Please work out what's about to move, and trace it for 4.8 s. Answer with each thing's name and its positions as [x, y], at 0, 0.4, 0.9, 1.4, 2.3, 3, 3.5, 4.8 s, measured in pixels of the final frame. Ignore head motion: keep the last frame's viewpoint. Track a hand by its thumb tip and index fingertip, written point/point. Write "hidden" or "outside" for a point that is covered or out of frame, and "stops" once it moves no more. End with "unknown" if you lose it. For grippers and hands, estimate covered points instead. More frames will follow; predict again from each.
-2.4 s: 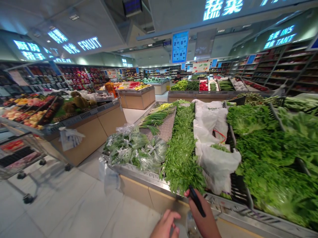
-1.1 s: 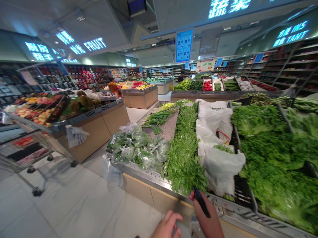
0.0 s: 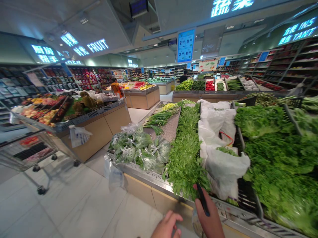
clear spray bottle with black trigger head: [200, 212] [200, 210] [201, 213] [201, 213] [200, 216] [202, 222] [204, 229] [181, 193]
left hand: [175, 235]/[182, 222] [175, 234]/[182, 220] [175, 237]/[181, 223] outside/[181, 224] outside/[183, 226] outside/[185, 231] outside/[192, 234] [159, 203]/[164, 201]
right hand: [197, 197]/[195, 186] [195, 196]/[193, 186] [195, 199]/[193, 189] [197, 200]/[195, 191] [194, 203]/[192, 193] [194, 203]/[195, 188] [198, 206]/[196, 193] [180, 176]/[184, 171]

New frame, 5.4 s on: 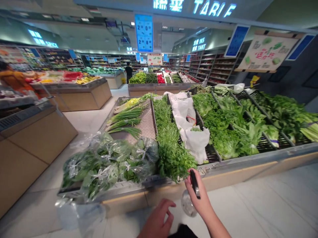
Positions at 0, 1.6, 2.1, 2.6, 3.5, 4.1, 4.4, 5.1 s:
clear spray bottle with black trigger head: [192, 194] outside outside [314, 167] [315, 151] outside outside outside
left hand: [171, 215]/[177, 207] [293, 222]/[294, 216] outside/[316, 182] outside/[312, 160] [312, 142]/[302, 144] outside/[308, 146] outside/[309, 148] [316, 152]/[301, 154]
right hand: [185, 178]/[187, 170] outside/[317, 203] outside outside outside/[317, 147] outside/[314, 156] outside/[305, 159] [303, 164]/[290, 168]

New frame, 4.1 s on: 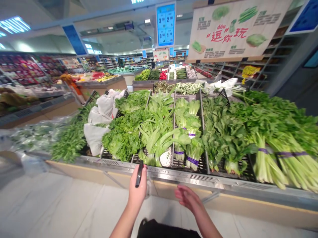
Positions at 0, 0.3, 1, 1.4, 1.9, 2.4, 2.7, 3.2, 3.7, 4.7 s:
clear spray bottle with black trigger head: [141, 181] [132, 181] [105, 183] [89, 181] [74, 183] [92, 184] [109, 184] [136, 180] [161, 172] [217, 192]
left hand: [146, 167]/[147, 167] [136, 170]/[138, 169] [108, 169]/[114, 169] [94, 167]/[101, 169] [79, 171]/[89, 168] [99, 173]/[106, 173] [115, 174]/[121, 176] [142, 171]/[147, 168] [166, 161]/[167, 160] [226, 183]/[223, 182]
right hand: [184, 188]/[178, 187] [176, 187]/[172, 188] [142, 187]/[143, 188] [127, 192]/[130, 192] [118, 190]/[121, 191] [123, 188]/[125, 189] [133, 190]/[135, 191] [149, 185]/[150, 189] [179, 181]/[177, 183] [216, 196]/[212, 198]

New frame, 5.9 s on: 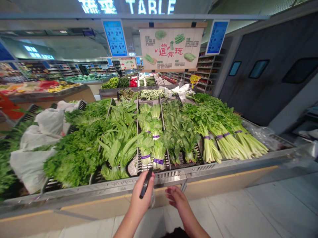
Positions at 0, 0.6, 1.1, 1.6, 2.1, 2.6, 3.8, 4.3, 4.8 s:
clear spray bottle with black trigger head: [148, 189] [173, 197] [189, 187] [195, 185] [230, 184] [277, 196] [283, 153] [283, 149] [294, 146]
left hand: [153, 175]/[155, 176] [181, 199]/[172, 178] [175, 194]/[177, 178] [170, 198]/[175, 183] [193, 180]/[196, 175] [238, 177]/[234, 180] [258, 151]/[260, 152] [249, 149]/[249, 154] [263, 158]/[264, 162]
right hand: [169, 186]/[167, 189] [170, 201]/[171, 180] [187, 186]/[188, 172] [191, 178]/[189, 173] [226, 176]/[223, 171] [270, 187]/[261, 178] [277, 150]/[269, 145] [276, 145]/[270, 142] [286, 142]/[281, 142]

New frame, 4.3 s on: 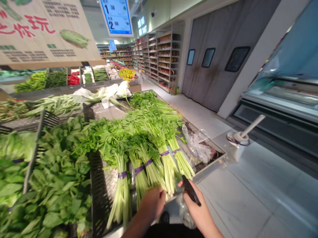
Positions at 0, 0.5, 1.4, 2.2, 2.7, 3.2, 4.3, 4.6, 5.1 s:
clear spray bottle with black trigger head: [189, 200] [206, 185] [217, 182] [200, 196] [196, 203] [197, 196] [198, 190] [212, 175] [222, 143]
left hand: [163, 191]/[164, 198] [177, 205]/[178, 210] [199, 226]/[199, 226] outside outside outside outside [193, 226]/[192, 229] [207, 184]/[207, 187]
right hand: [184, 193]/[179, 186] [199, 178]/[195, 177] [209, 173]/[205, 169] [191, 187]/[187, 181] [189, 195]/[181, 188] [190, 187]/[184, 180] [191, 182]/[186, 177] [206, 167]/[202, 166] [217, 138]/[212, 135]

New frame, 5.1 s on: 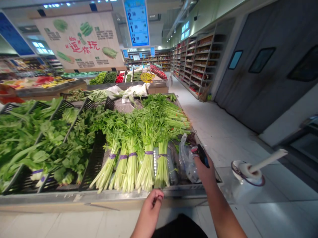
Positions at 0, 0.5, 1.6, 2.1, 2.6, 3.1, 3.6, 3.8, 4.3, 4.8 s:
clear spray bottle with black trigger head: [200, 163] [199, 157] [247, 229] outside outside outside [276, 126] [262, 123] [232, 108] [216, 106]
left hand: [163, 194]/[164, 198] [177, 190]/[176, 195] outside outside outside [305, 169]/[303, 171] [261, 131]/[262, 133] [249, 131]/[250, 133] [231, 121]/[229, 123] [227, 124]/[224, 124]
right hand: [195, 155]/[194, 151] [195, 150]/[192, 147] [236, 220]/[225, 207] outside/[304, 237] outside [310, 152]/[300, 150] [269, 123]/[263, 123] [257, 119]/[252, 120] [229, 107]/[225, 108] [214, 106]/[211, 106]

